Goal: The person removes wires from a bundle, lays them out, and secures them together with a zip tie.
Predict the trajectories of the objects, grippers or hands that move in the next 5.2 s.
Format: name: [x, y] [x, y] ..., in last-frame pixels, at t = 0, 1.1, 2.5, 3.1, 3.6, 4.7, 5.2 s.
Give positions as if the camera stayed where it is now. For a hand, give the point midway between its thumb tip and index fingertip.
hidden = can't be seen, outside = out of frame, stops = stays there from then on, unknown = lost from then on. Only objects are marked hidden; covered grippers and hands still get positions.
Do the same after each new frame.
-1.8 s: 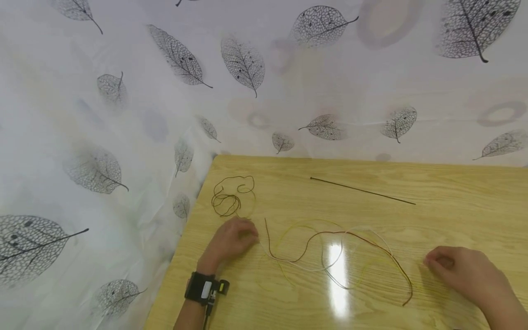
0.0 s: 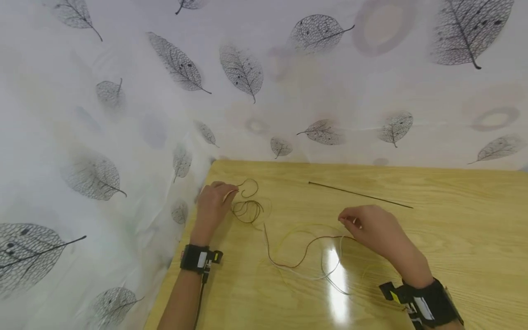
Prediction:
dark green wire: [245, 211] [267, 214] [272, 197] [289, 209] [310, 217] [356, 284] [356, 285]
left hand: [236, 191] [269, 201] [221, 198] [216, 206] [214, 209] [315, 228] [362, 230]
right hand: [341, 223] [275, 204] [339, 203] [389, 219] [413, 230] [431, 241] [433, 241]

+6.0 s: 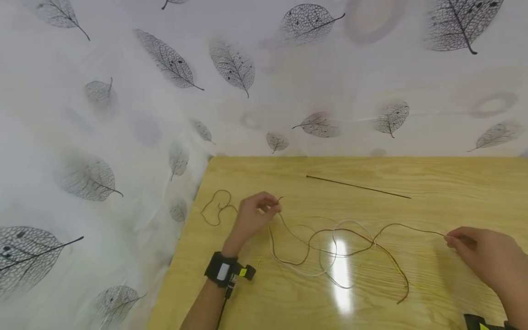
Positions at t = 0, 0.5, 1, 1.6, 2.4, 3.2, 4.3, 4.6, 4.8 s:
dark green wire: [351, 254] [343, 241] [335, 256] [334, 268] [330, 267] stops
thin yellow wire: [254, 212] [254, 212] [254, 212] [254, 212] [254, 212] [242, 208] [295, 218] [309, 217] [314, 217]
left hand: [279, 208] [236, 231] [245, 238] [258, 236] [245, 222] [241, 200] [253, 217] [256, 227] [259, 235]
right hand: [449, 240] [449, 249] [426, 250] [406, 250] [402, 240] [338, 220] [341, 220] [367, 231] [376, 239]

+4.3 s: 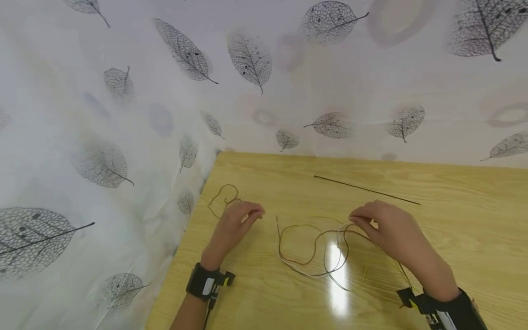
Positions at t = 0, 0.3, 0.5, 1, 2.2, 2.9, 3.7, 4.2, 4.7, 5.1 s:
thin yellow wire: [307, 217] [320, 217] [324, 217] [326, 232] [327, 234] [329, 219] stops
brown wire: [224, 197] [224, 197] [224, 197] [224, 197] [224, 197] [233, 197] [233, 198] [284, 208] [284, 208] [272, 192]
left hand: [262, 214] [264, 224] [266, 233] [266, 239] [271, 244] [231, 203] [225, 193] [262, 199] unknown
right hand: [352, 222] [377, 234] [386, 243] [392, 252] [385, 258] [389, 249] [361, 234] [300, 224] [303, 222] [325, 215]

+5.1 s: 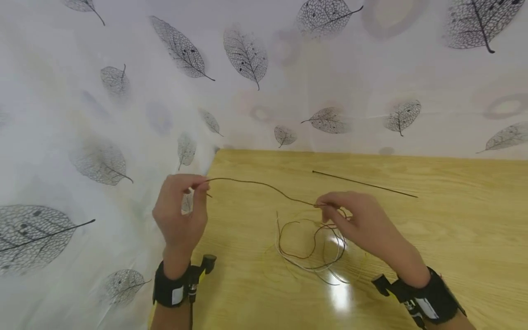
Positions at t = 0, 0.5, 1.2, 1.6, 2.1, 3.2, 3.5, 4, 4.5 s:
brown wire: [268, 186] [300, 203] [318, 218] [324, 230] [327, 242] [333, 244] stops
left hand: [208, 181] [221, 196] [231, 212] [239, 220] [255, 230] [266, 233] [282, 236] [316, 272] [304, 269]
right hand: [322, 209] [383, 219] [409, 230] [412, 240] [404, 249] [396, 254] [393, 251] [395, 224] [390, 199]

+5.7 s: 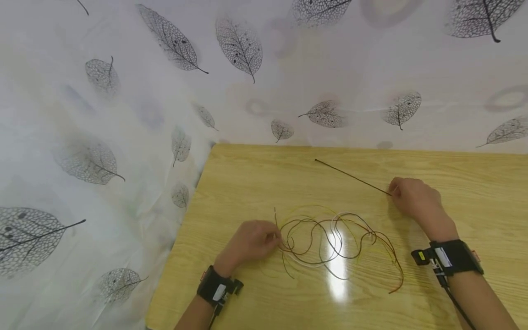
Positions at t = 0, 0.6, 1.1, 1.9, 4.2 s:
black zip tie: [361, 181] [364, 179] [346, 184] [303, 238] [310, 288]
left hand: [281, 242] [280, 234] [284, 224] [297, 252] [296, 257]
right hand: [393, 193] [388, 198] [383, 200] [342, 220] [322, 282]

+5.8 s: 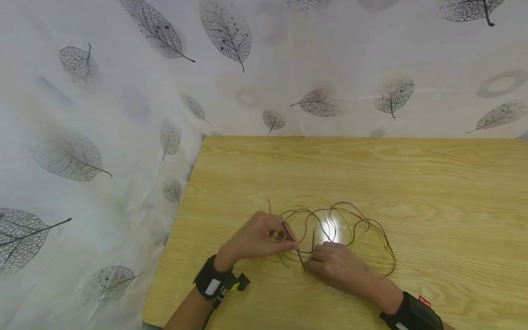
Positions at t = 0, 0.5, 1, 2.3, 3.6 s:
black zip tie: [304, 267] [306, 256] [310, 256] [312, 251] [314, 252]
left hand: [295, 248] [296, 244] [296, 244] [299, 234] [301, 238]
right hand: [309, 269] [308, 259] [335, 201] [318, 204] [326, 208]

